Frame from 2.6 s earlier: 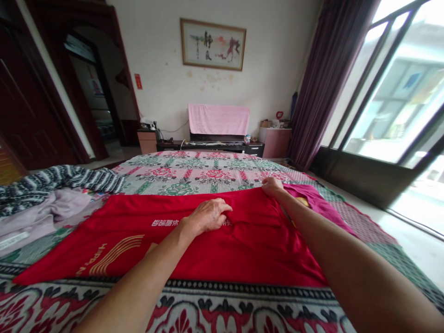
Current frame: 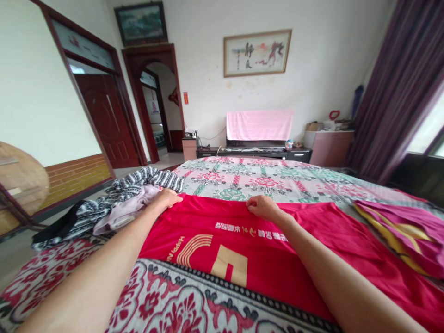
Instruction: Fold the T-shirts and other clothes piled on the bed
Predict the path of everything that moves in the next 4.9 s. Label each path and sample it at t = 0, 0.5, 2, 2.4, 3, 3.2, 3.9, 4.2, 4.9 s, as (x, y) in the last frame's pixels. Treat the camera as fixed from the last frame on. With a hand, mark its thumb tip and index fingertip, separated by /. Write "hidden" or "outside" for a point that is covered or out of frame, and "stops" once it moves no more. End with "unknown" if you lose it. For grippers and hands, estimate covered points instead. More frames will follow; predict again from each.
red T-shirt with gold print: (267, 248) (266, 246) (264, 244) (265, 244) (266, 243) (259, 242) (249, 241) (272, 248) (299, 255)
left hand: (183, 200)/(177, 203) (181, 196)/(177, 199) (166, 219)/(163, 219) (161, 224)/(146, 230) (157, 231)/(146, 235) (160, 230)/(146, 234) (152, 237)/(150, 233) (174, 239)/(170, 232) (208, 244)/(208, 248)
right hand: (252, 207)/(246, 208) (251, 204)/(247, 200) (239, 208)/(235, 206) (240, 209)/(236, 207) (211, 205)/(205, 203) (184, 204)/(180, 205) (173, 202)/(175, 201) (198, 195)/(199, 197) unknown

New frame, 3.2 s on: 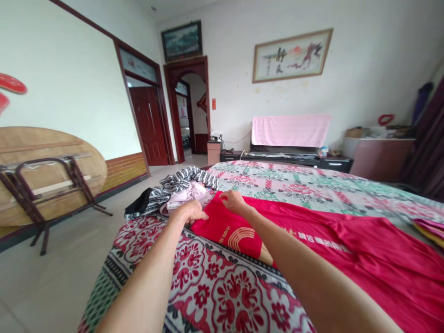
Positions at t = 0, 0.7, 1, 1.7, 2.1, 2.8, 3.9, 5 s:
red T-shirt with gold print: (302, 242) (291, 241) (318, 248) (350, 258) (347, 259) (345, 260) (344, 259) (358, 262)
left hand: (208, 219)/(199, 220) (206, 223)/(203, 219) (227, 226)/(225, 220) (256, 235)/(255, 239) (260, 233)/(261, 234) (268, 247)/(271, 247) (250, 239)/(231, 241) (267, 259)/(267, 255)
right hand: (225, 201)/(221, 201) (214, 198)/(216, 198) (238, 195)/(239, 196) unknown

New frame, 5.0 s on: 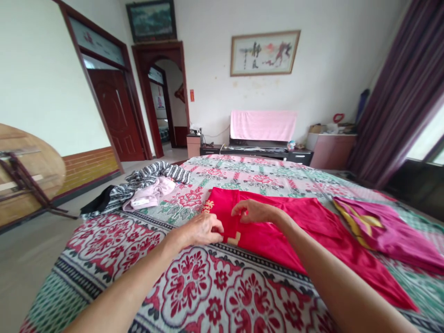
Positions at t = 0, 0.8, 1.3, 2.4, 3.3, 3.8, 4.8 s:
left hand: (220, 238)/(222, 236) (193, 237)/(188, 234) (198, 231)/(187, 235) (206, 212)/(210, 205) (210, 230)/(209, 209) (205, 225)/(206, 210) (201, 224)/(195, 225)
right hand: (242, 219)/(232, 217) (234, 240)/(226, 240) (237, 226)/(228, 227) (242, 193)/(241, 196) (236, 199)/(234, 197) (238, 228)/(236, 225) (215, 192)/(215, 190)

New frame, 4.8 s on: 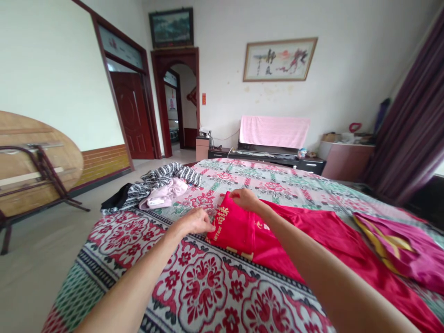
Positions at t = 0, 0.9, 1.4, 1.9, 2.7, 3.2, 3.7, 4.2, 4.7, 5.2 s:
red T-shirt with gold print: (295, 243) (277, 236) (283, 240) (291, 240) (290, 241) (293, 242) (293, 242) (294, 241) (288, 242) (294, 242)
left hand: (214, 229)/(207, 229) (199, 216)/(199, 215) (254, 227)/(254, 227) (254, 224)/(255, 225) (249, 241)/(247, 223) (243, 230)/(239, 215) (278, 267)/(269, 254) (276, 253)/(274, 260) (243, 221)/(238, 230) (243, 244)/(227, 251)
right hand: (228, 197)/(228, 195) (220, 184)/(221, 186) (256, 191)/(257, 191) (256, 203)/(256, 201) (265, 208)/(266, 195) (267, 211)/(267, 202) (271, 208)/(272, 203) (274, 204)/(270, 196) (272, 204)/(271, 198) (265, 208)/(262, 206)

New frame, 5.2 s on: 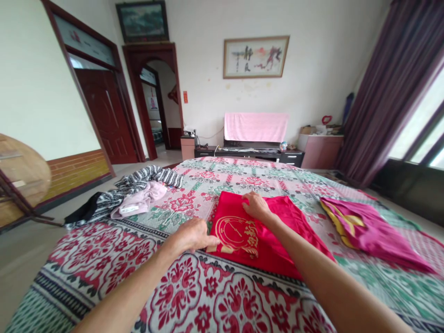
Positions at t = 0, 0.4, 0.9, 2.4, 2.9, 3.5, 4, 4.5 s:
red T-shirt with gold print: (267, 231) (266, 232) (234, 227) (247, 226) (249, 231) (251, 233) (248, 225) (242, 217)
left hand: (219, 241)/(203, 249) (221, 248)/(210, 249) (186, 226)/(180, 223) (271, 255)/(273, 259) (241, 237)/(235, 218) (244, 241)/(245, 224) (261, 261)/(265, 260) (245, 218)/(249, 216)
right hand: (243, 203)/(241, 200) (216, 196)/(223, 195) (210, 182)/(210, 184) (265, 203)/(261, 196) (259, 204)/(262, 198) (259, 204)/(263, 206) (263, 203)/(255, 192) (268, 208)/(255, 197)

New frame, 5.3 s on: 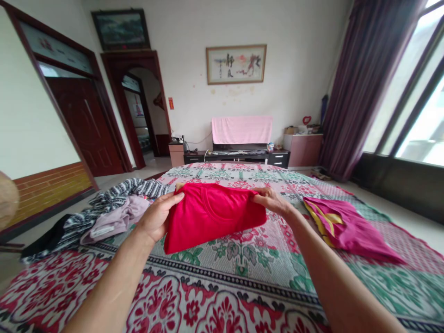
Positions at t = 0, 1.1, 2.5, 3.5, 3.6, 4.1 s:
red T-shirt with gold print: (214, 215) (218, 237) stops
left hand: (185, 195)/(188, 191) (192, 226)/(190, 224) (189, 220)/(180, 227) stops
right hand: (251, 199)/(252, 202) (246, 221)/(246, 221) (255, 220)/(253, 220) stops

